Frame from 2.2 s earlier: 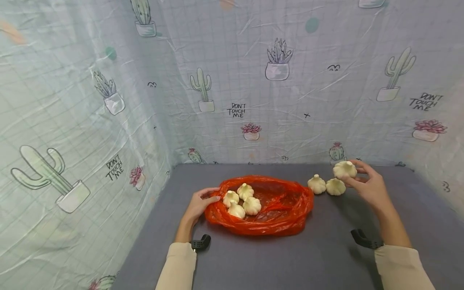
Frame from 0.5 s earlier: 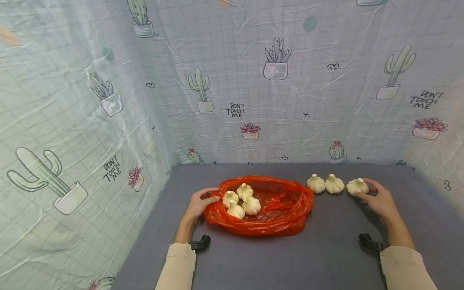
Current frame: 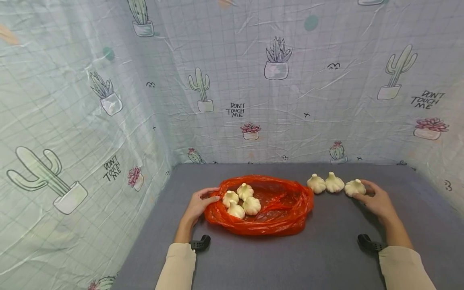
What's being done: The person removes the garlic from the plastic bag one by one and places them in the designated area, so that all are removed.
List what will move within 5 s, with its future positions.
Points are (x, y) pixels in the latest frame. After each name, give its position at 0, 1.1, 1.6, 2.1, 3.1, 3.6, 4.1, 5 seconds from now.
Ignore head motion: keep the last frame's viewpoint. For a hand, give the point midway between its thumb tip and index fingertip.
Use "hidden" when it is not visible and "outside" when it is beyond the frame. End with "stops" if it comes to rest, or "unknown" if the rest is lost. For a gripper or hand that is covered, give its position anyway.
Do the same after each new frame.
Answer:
white garlic bulb: (252, 206) (252, 206) (252, 206) (252, 206) (252, 206) (251, 206) (252, 206) (258, 196)
right hand: (357, 187) (363, 182) (352, 167) (308, 172) (252, 202) (247, 205) (247, 206) (253, 196)

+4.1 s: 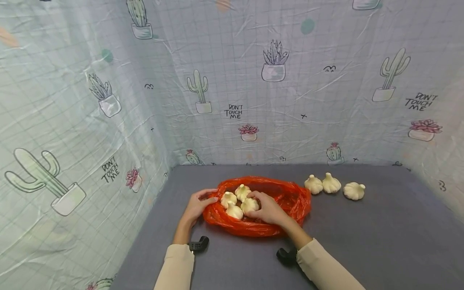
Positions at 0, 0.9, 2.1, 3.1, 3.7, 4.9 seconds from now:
white garlic bulb: (250, 207) (256, 197) (267, 190) (300, 197) (313, 191) (324, 195)
right hand: (245, 206) (252, 197) (263, 190) (298, 195) (311, 190) (322, 194)

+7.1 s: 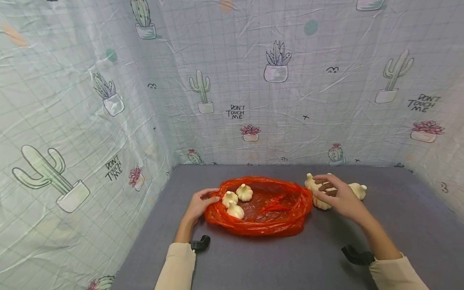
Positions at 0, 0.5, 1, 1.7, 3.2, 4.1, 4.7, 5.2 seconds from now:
large white garlic bulb: (236, 212) (236, 212) (236, 212) (235, 211) (241, 207) (253, 202) (267, 203) (282, 201)
right hand: (313, 187) (272, 206) (244, 206) (233, 210) (238, 206) (250, 200) (264, 201) (280, 199)

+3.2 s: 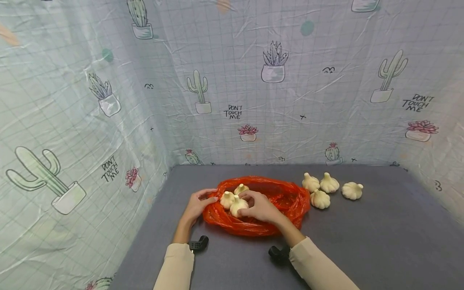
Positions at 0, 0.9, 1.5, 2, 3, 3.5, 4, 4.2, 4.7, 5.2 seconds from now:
large white garlic bulb: (239, 207) (251, 202) (265, 202) (280, 201) (305, 189) (324, 182) (345, 177) (355, 176) (373, 180) (378, 188)
right hand: (236, 207) (248, 200) (262, 201) (278, 199) (305, 186) (325, 178) (346, 173) (355, 172) (372, 176) (382, 185)

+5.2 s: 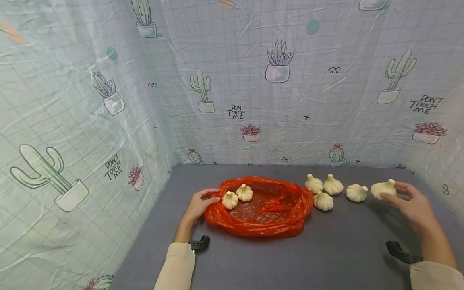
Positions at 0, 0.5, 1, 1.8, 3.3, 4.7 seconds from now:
large white garlic bulb: (384, 191) (381, 198) (379, 200) (376, 202) stops
right hand: (388, 187) (385, 196) (382, 197) (377, 197) (353, 175) (246, 193)

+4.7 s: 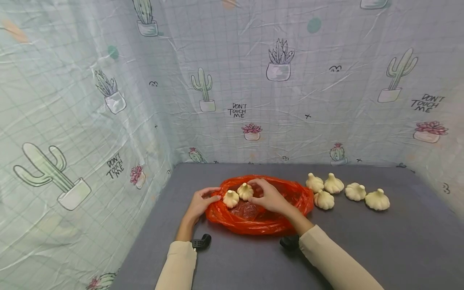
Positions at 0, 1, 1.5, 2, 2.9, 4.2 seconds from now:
white garlic bulb: (245, 192) (246, 193) (247, 196) (252, 199) (273, 200) (308, 202)
right hand: (247, 192) (241, 193) (243, 195) (248, 198) (270, 200) (305, 199)

